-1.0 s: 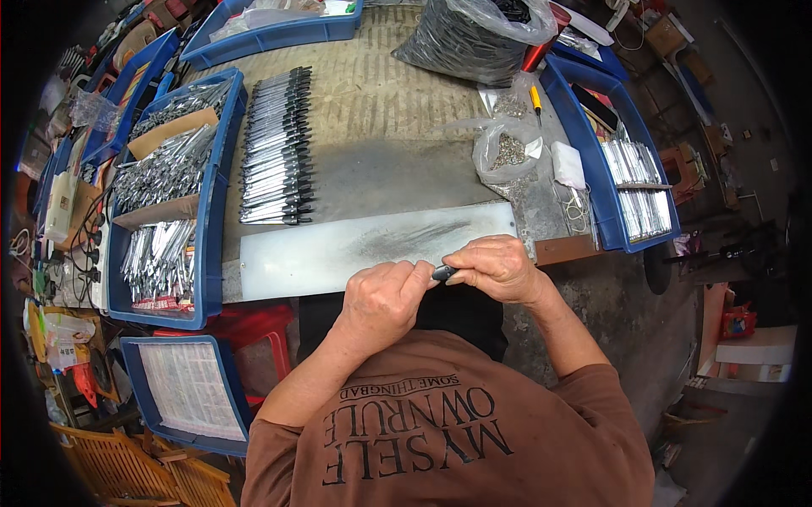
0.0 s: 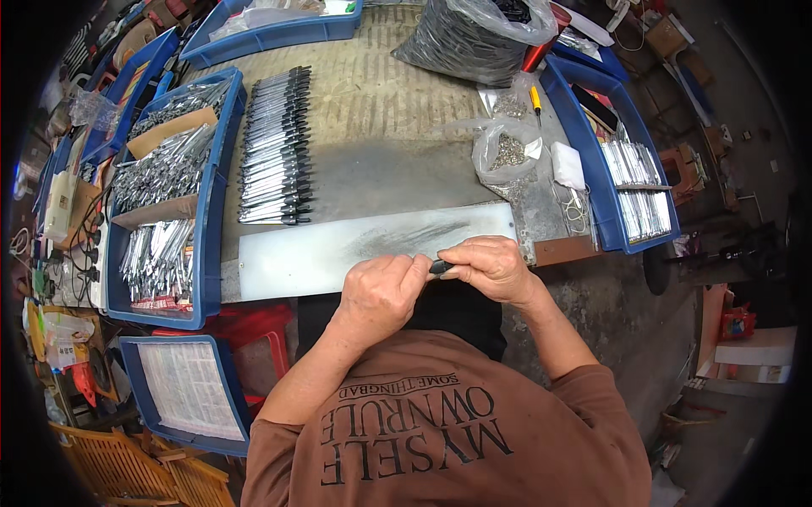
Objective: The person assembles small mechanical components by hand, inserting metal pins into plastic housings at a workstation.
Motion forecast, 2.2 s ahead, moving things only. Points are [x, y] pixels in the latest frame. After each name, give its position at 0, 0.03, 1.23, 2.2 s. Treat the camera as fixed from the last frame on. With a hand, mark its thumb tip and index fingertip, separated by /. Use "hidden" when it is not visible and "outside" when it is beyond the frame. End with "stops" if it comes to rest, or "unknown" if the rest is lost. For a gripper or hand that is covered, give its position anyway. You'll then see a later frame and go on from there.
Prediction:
pen with black grip: [436, 267] [436, 268] [422, 242] [425, 248]
left hand: [425, 274]/[422, 260] [424, 274]/[422, 260] [415, 249]/[409, 242] [415, 254]/[410, 249]
right hand: [447, 274]/[444, 255] [446, 273]/[444, 254] [505, 155]/[506, 156] [508, 155]/[508, 155]

